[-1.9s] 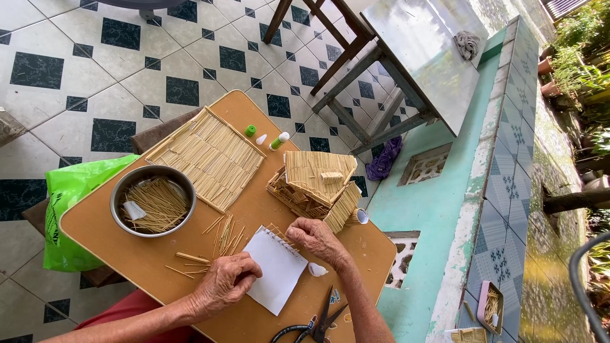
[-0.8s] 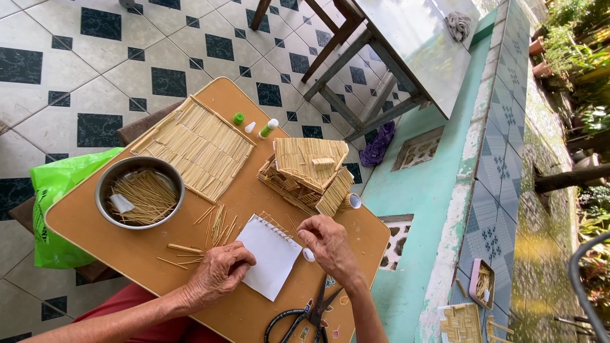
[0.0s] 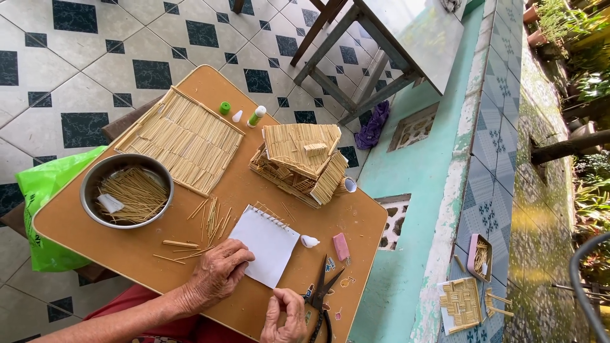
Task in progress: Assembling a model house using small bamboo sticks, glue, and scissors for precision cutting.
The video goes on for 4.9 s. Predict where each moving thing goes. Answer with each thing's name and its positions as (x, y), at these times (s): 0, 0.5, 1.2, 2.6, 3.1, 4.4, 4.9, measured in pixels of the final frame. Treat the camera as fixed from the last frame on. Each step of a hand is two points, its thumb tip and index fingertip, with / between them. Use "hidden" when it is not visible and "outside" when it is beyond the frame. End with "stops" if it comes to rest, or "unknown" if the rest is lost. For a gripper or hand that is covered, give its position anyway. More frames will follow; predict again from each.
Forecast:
thin bamboo stick: hidden hidden hidden (298, 241) (298, 237) hidden (289, 210)
right hand: (276, 297)/(274, 292) (277, 294)/(275, 289) (286, 286)/(286, 281) (299, 246)/(318, 239) (299, 241)/(315, 235) (326, 233)/(328, 228) (294, 215)/(292, 214)

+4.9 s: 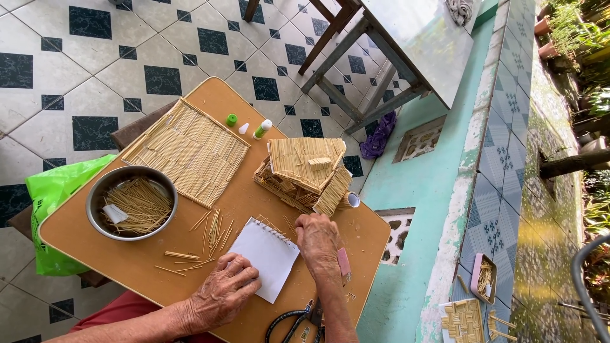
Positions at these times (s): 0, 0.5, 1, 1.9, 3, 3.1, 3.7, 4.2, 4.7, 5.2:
thin bamboo stick: hidden hidden hidden hidden (228, 221) (228, 221) (226, 220) (215, 244) (220, 249) (240, 258)
left hand: (249, 285)/(259, 282) (246, 285)/(257, 283) (244, 286)/(257, 284) (201, 286)/(211, 270) (204, 273)/(207, 256) (204, 274)/(208, 256) (203, 273)/(209, 254) (202, 266)/(208, 249) (221, 244)/(226, 241) (240, 261)/(239, 258)
right hand: (297, 229)/(296, 228) (293, 232)/(297, 228) (298, 228)/(297, 228) (223, 245)/(238, 229) (226, 228)/(234, 233) (229, 229)/(234, 235) (226, 233)/(225, 235) (226, 238)/(220, 234) (225, 252)/(224, 248) (244, 260)/(244, 257)

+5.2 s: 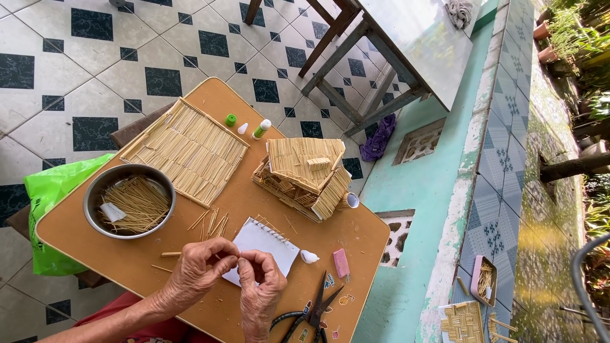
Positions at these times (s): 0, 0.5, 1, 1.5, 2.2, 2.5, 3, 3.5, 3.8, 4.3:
thin bamboo stick: (238, 257) (252, 270) (266, 281) (286, 263) (287, 237) (288, 239) (288, 240) (289, 240) (289, 240) (294, 242)
left hand: (238, 260)/(237, 257) (249, 272)/(248, 272) (267, 275)/(261, 279) (267, 272)/(263, 278) (263, 272)/(263, 278) stops
right hand: (241, 259)/(242, 256) (253, 272)/(256, 271) (267, 282)/(268, 279) (289, 267)/(290, 263) (291, 240)/(291, 235) (293, 243)/(291, 238) (295, 244)/(293, 237) (296, 244)/(295, 239) (294, 241)/(294, 238) (297, 244)/(298, 240)

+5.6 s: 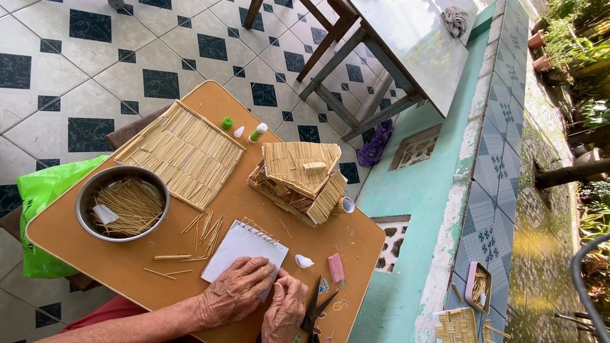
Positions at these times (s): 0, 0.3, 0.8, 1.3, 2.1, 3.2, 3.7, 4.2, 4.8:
white notepad paper: (246, 252) (242, 251) (236, 250) stops
thin bamboo stick: (276, 274) (273, 275) (278, 253) (271, 243) stops
right hand: (281, 283)/(278, 283) (279, 283)/(276, 284) (285, 257)/(285, 258) (281, 248)/(280, 250) (277, 244)/(279, 246) (273, 242)/(276, 242) (274, 243)/(274, 244) (274, 246)/(275, 242) (279, 243)/(277, 245)

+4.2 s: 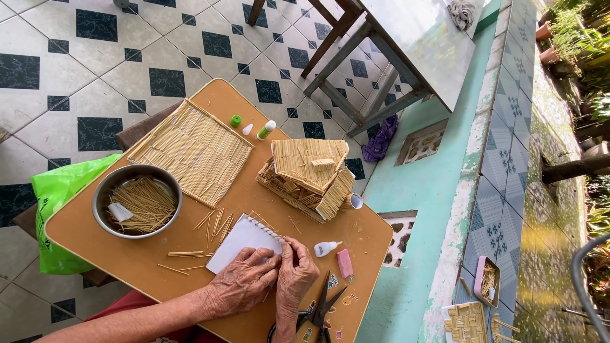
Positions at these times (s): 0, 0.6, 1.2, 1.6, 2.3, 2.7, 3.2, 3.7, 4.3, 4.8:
white notepad paper: (246, 245) (246, 244) (244, 243) (243, 245) (245, 245) (245, 244) (246, 245) (261, 258) stops
left hand: (271, 280)/(280, 267) (269, 282)/(277, 270) (270, 279)/(274, 271) (270, 281)/(277, 270) (270, 280)/(279, 268) (271, 281)/(280, 265) (270, 283)/(277, 270) (226, 293)/(226, 290) (199, 285)/(200, 283) (197, 278)/(198, 274)
right hand: (285, 243)/(287, 239) (291, 240)/(288, 242) (288, 240)/(287, 238) (285, 241)/(286, 239) (287, 242)/(287, 238) (290, 242)/(291, 237) (294, 250)/(295, 242) (223, 240)/(233, 227) (210, 220)/(223, 225) (222, 226)/(220, 230)

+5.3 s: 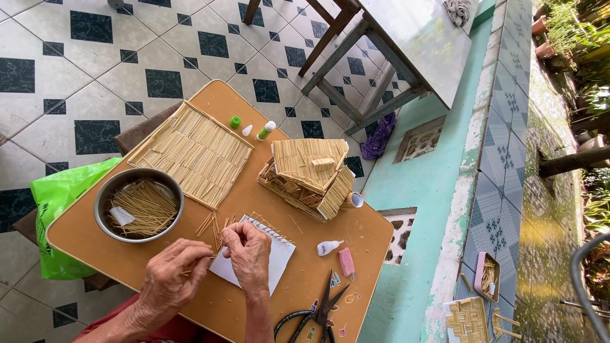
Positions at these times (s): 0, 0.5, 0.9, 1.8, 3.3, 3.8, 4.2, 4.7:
thin bamboo stick: (220, 243) (260, 250) (285, 248) (297, 253) (288, 243) stops
left hand: (209, 257)/(210, 253) (259, 256)/(258, 258) (281, 254)/(281, 255) (281, 272)/(279, 274) (274, 284)/(284, 264) stops
right hand: (222, 229)/(222, 236) (265, 247)/(263, 250) (294, 239)/(297, 234) (307, 252)/(308, 250) (293, 245)/(295, 247) stops

